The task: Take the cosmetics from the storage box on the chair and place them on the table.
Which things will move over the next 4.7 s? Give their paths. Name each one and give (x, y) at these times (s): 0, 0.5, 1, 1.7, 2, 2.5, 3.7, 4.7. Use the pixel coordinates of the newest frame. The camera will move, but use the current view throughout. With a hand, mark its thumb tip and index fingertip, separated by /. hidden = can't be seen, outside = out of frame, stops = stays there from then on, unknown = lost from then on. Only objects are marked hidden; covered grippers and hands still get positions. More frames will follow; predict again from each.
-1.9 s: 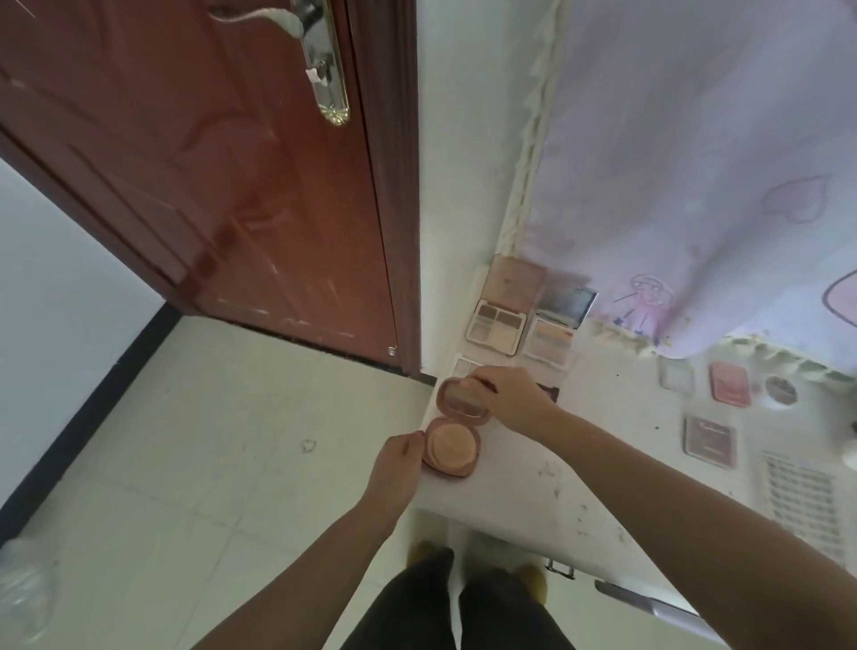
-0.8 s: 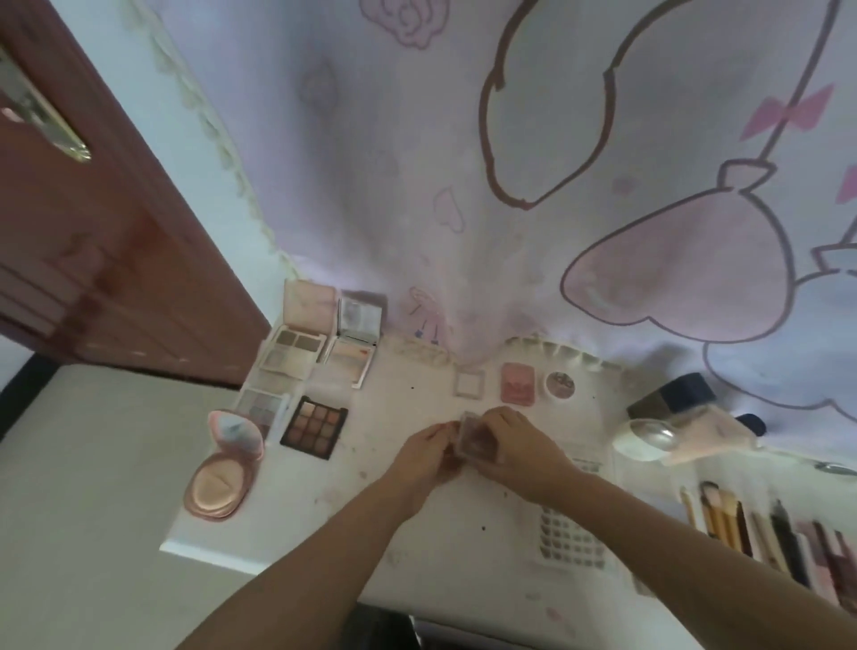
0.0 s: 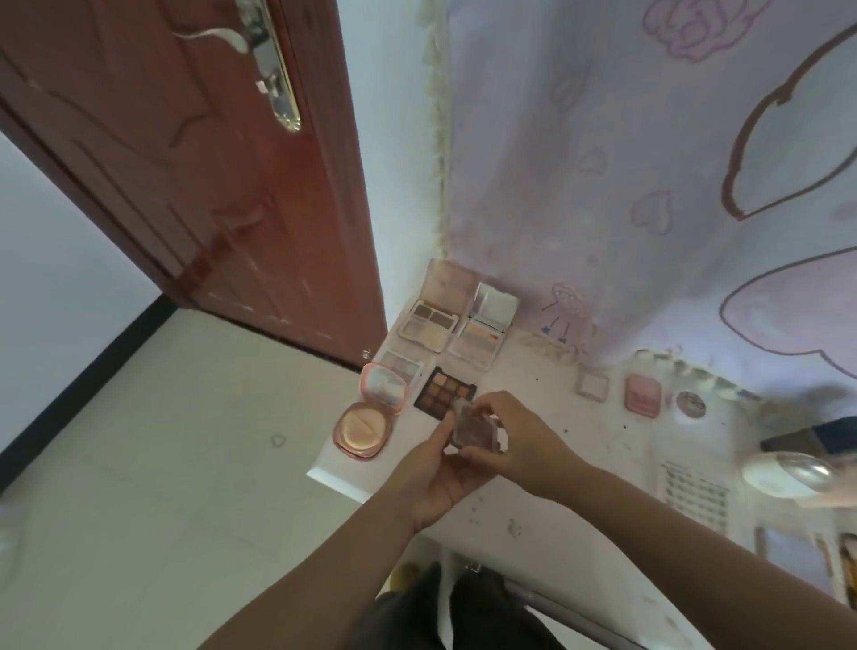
small four-color eyeshadow palette: (474, 428) (447, 450) (413, 447) stops
small square white highlighter: (592, 385) (592, 385) (592, 385) (589, 386) (588, 386) (578, 389) (521, 361) (522, 363)
pink blush compact: (643, 395) (643, 395) (643, 395) (643, 395) (643, 395) (643, 395) hidden (581, 400)
left hand: (462, 413)/(491, 424) (446, 429)/(471, 444) (396, 456)/(398, 462) (535, 430)/(545, 435) (574, 377)/(587, 375) (567, 388)/(579, 393) (515, 380)/(518, 382) (566, 387)/(588, 401)
right hand: (457, 446)/(465, 409) (458, 415)/(462, 415) (437, 397)/(434, 400) (589, 394)/(579, 392) (595, 388)/(594, 373) (578, 393)/(584, 386) (556, 340)/(546, 337) (587, 407)/(581, 383)

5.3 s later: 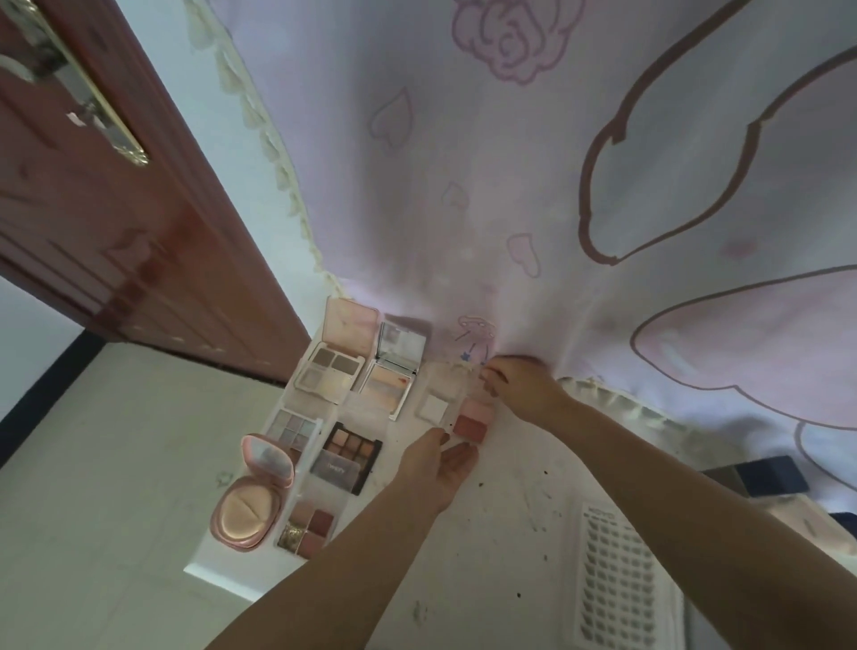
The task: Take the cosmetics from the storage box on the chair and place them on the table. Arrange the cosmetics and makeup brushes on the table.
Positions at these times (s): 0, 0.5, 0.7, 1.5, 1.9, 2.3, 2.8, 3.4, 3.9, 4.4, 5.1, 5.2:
round concealer pot: hidden hidden hidden (491, 486) (446, 501) (419, 470) (425, 464) (419, 460) stops
round white lid with black lettering: hidden hidden hidden (501, 487) (456, 496) (480, 460) (463, 471) stops
false eyelash tray: (624, 579) (624, 579) (624, 579) (624, 579) (624, 579) (624, 579) (624, 579) (620, 592) (587, 562) (571, 587) (585, 491) (591, 467)
clear plastic eyelash tray lid: (624, 579) (624, 579) (624, 579) (624, 579) (624, 579) (624, 579) (624, 579) (620, 592) (588, 563) (563, 587) (490, 424) (499, 405)
left hand: (449, 436)/(456, 440) (500, 460)/(514, 465) (560, 449)/(566, 443) (502, 487)/(498, 462) (440, 480)/(462, 502) (436, 488)/(429, 458) (427, 477)/(412, 443) (586, 562)/(589, 520) (610, 541)/(539, 487) (584, 555)/(555, 486) (497, 421)/(502, 421) (503, 400)/(510, 404)
right hand: (489, 369)/(489, 388) (590, 402)/(571, 395) (597, 446)/(597, 421) (488, 456)/(487, 488) (457, 501)/(450, 470) (466, 472)/(479, 442) (456, 481)/(474, 450) (659, 554)/(665, 530) (615, 536)/(603, 535) (576, 564)/(554, 502) (632, 502)/(619, 469) (635, 478)/(620, 449)

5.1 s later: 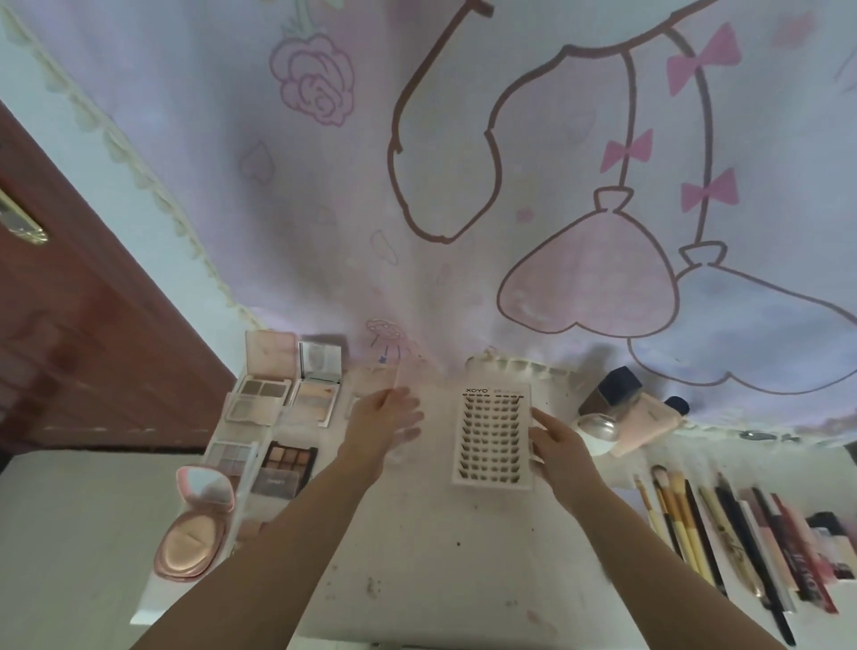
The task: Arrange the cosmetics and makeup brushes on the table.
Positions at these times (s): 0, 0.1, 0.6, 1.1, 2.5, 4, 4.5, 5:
false eyelash tray: (491, 436) (494, 416) (482, 399) stops
clear plastic eyelash tray lid: (398, 395) (406, 376) (423, 373) (445, 377) hidden hidden hidden hidden
white oval bottle: (592, 438) (592, 438) (592, 438) hidden (382, 580) (326, 484) (325, 485) (319, 494)
shiny silver bottle cap: (599, 426) (599, 426) (599, 426) hidden (393, 535) (389, 493) (361, 493) (359, 495)
left hand: (405, 393)/(412, 394) (409, 377)/(417, 379) (410, 363)/(424, 363) (436, 363)/(425, 332) (395, 565)/(404, 554) (333, 493)/(324, 473) (335, 494)/(311, 465) (560, 427)/(553, 396)
right hand: (530, 435)/(515, 412) (531, 417)/(515, 398) (521, 407)/(502, 396) (567, 382)/(546, 372) (398, 546)/(379, 525) (380, 511)/(389, 474) (355, 511)/(370, 487) (590, 374)/(583, 375)

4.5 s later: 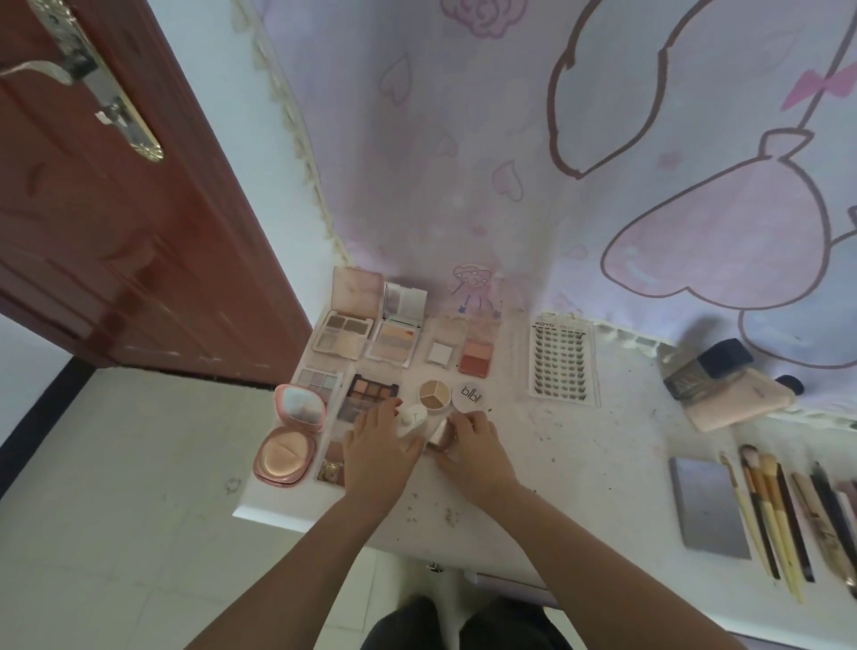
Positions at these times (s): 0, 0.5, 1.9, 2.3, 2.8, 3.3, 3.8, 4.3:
gray square glass bottle: (687, 381) hidden (487, 454) (402, 480) (391, 481) stops
black square cap: (724, 358) hidden (553, 436) (451, 476) (431, 479) stops
round black cap with applicator: (790, 385) (790, 385) (790, 385) (790, 385) (790, 385) (790, 385) (769, 386) (777, 390)
pink cosmetic tube: (738, 401) (738, 401) (738, 401) (738, 401) (738, 401) (725, 403) (712, 405) (698, 408)
left hand: (420, 430)/(397, 400) (657, 392)/(651, 362) (503, 466)/(490, 444) (423, 489)/(405, 463) (415, 493)/(382, 437) (673, 390)/(656, 350) (737, 420)/(712, 385) (673, 426)/(648, 391)
right hand: (434, 448)/(447, 429) (701, 341)/(688, 344) (545, 446)/(547, 438) (445, 481)/(448, 467) (444, 485)/(453, 440) (731, 377)/(715, 365) (794, 394)/(774, 359) (770, 394)/(751, 375)

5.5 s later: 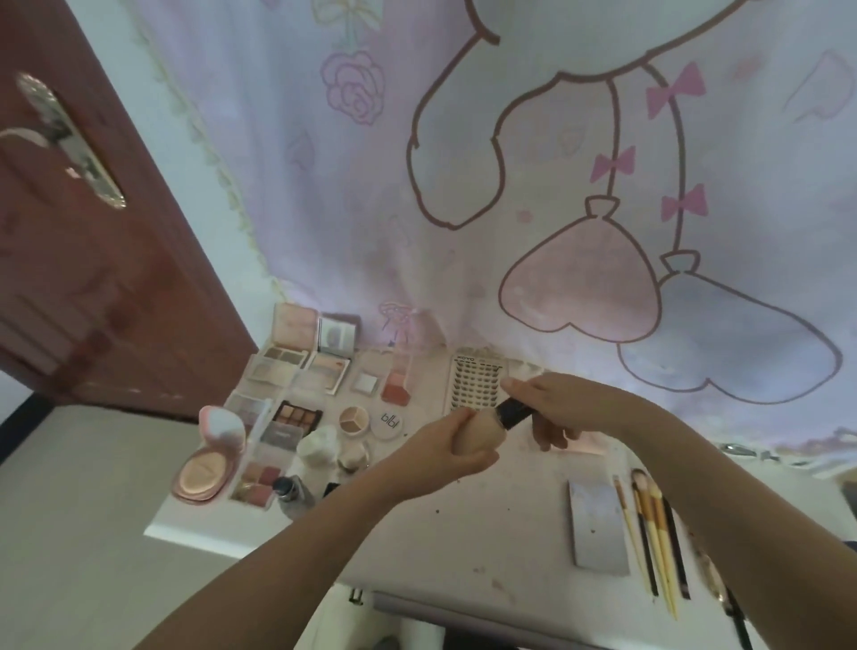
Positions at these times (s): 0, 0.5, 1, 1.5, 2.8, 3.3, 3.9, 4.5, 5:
beige foundation bottle: (479, 432) (455, 421) (470, 404) (467, 398) (395, 457) (403, 446) (408, 432) stops
round black cap with applicator: (514, 410) (490, 394) (505, 383) (517, 359) (487, 421) (449, 443) (436, 435) stops
pink cosmetic tube: (587, 442) (587, 442) (587, 442) (587, 442) (587, 442) (587, 442) (587, 442) (554, 448) (521, 455)
left hand: (495, 447)/(482, 415) (474, 435)/(460, 398) (488, 421)/(474, 382) (484, 415)/(470, 375) (416, 470)/(399, 443) (422, 456)/(397, 431) (424, 445)/(391, 409) (535, 465)/(521, 437) (525, 458)/(517, 442)
right hand: (496, 383)/(506, 416) (483, 389)/(480, 391) (496, 360)/(491, 368) (506, 355)/(505, 359) (491, 424)/(472, 413) (443, 455)/(444, 440) (441, 449)/(447, 426) (542, 439)/(528, 411) (526, 422)/(542, 450)

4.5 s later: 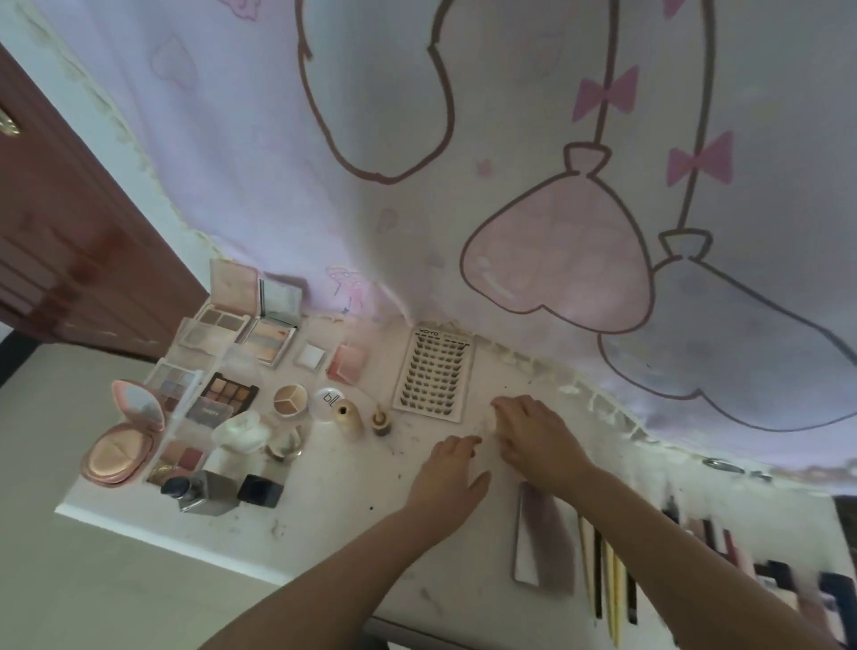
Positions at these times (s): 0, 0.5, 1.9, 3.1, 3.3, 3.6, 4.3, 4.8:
pink cosmetic tube: (496, 449) (460, 465) (328, 497) (314, 518) stops
small pink tube cap: (487, 438) (479, 448) (366, 491) stops
silver rectangular powder compact: (545, 539) (545, 539) (545, 539) (501, 481) (481, 482) (483, 474) (499, 517) (531, 515)
left hand: (487, 465)/(478, 430) (466, 469)/(464, 444) (327, 496)/(317, 467) (478, 470)/(503, 476) (462, 454)/(490, 468) (440, 436)/(468, 457) (499, 480)/(502, 452) (528, 476)/(536, 461)
right hand: (500, 435)/(490, 401) (471, 428)/(486, 462) (386, 477)/(400, 457) (504, 484)/(523, 451) (501, 466)/(519, 429) (519, 442)/(510, 425) (478, 507)/(486, 471) (522, 497)/(516, 470)

